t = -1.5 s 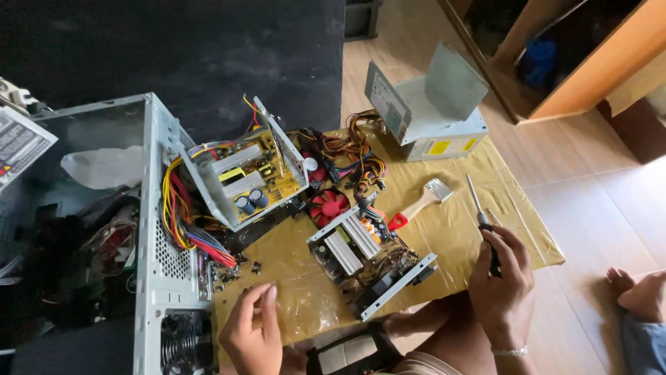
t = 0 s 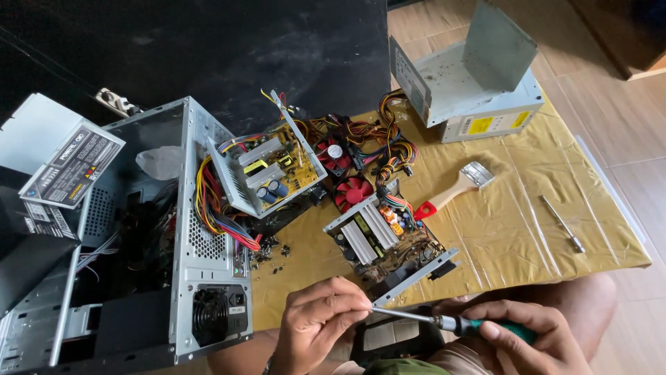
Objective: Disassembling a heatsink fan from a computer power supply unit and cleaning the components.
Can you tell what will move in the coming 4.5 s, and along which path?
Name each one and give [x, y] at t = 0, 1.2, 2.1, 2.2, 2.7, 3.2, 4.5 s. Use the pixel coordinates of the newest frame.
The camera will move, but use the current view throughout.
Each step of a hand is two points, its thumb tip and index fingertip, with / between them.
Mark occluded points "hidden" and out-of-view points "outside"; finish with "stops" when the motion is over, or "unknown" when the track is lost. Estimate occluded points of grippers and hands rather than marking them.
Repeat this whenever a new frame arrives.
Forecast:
green-handled screwdriver: [458, 325] [505, 342] [489, 346] [490, 347] [482, 349] [480, 349] [449, 307]
open power supply with brown board and black fan: [387, 246] [385, 239] [387, 242] [387, 242] [389, 244] [391, 243] [402, 245]
left hand: [366, 310]/[372, 304] [425, 290]/[426, 268] [416, 283]/[413, 261] [415, 283]/[412, 261] [415, 284]/[413, 262] [415, 284]/[413, 263] [275, 275]/[268, 267]
right hand: [485, 331]/[464, 321] [520, 366]/[510, 347] [497, 359]/[493, 366] [487, 365]/[501, 374] [485, 361]/[483, 365] [488, 355]/outside [428, 316]/[409, 285]

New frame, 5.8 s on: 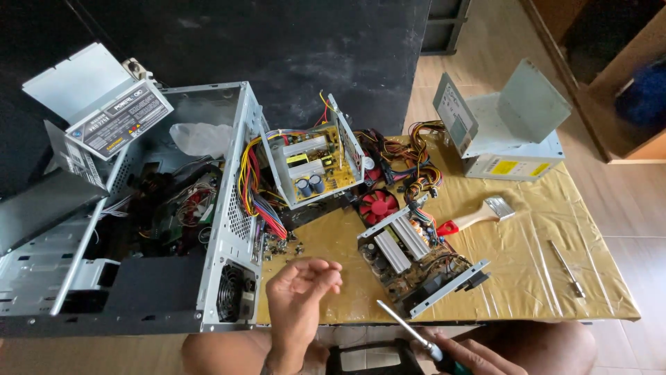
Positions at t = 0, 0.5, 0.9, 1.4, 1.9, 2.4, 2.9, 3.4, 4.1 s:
green-handled screwdriver: [434, 352] [436, 352] [451, 368] outside outside outside outside [462, 373] outside
open power supply with brown board and black fan: [418, 262] [418, 262] [418, 262] [411, 263] [410, 250] [413, 255] [420, 263] [420, 267] [425, 269]
left hand: [336, 276]/[330, 268] [370, 314]/[364, 302] [393, 331]/[391, 321] [416, 319]/[408, 294] [417, 300]/[410, 287] [421, 306]/[414, 295] [421, 313]/[416, 292] [412, 312]/[414, 290] [411, 309]/[409, 286]
right hand: outside/[432, 331] outside/[442, 331] outside/[455, 356] outside outside outside/[479, 370] outside outside outside

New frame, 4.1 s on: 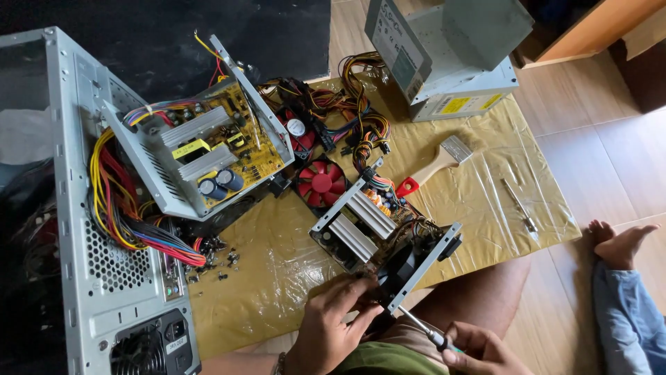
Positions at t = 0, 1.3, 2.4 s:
left hand: [382, 303]/[377, 282] [383, 309]/[378, 282] [380, 306]/[372, 295]
right hand: [445, 352]/[443, 354] [440, 356]/[446, 355] [433, 350]/[432, 343]

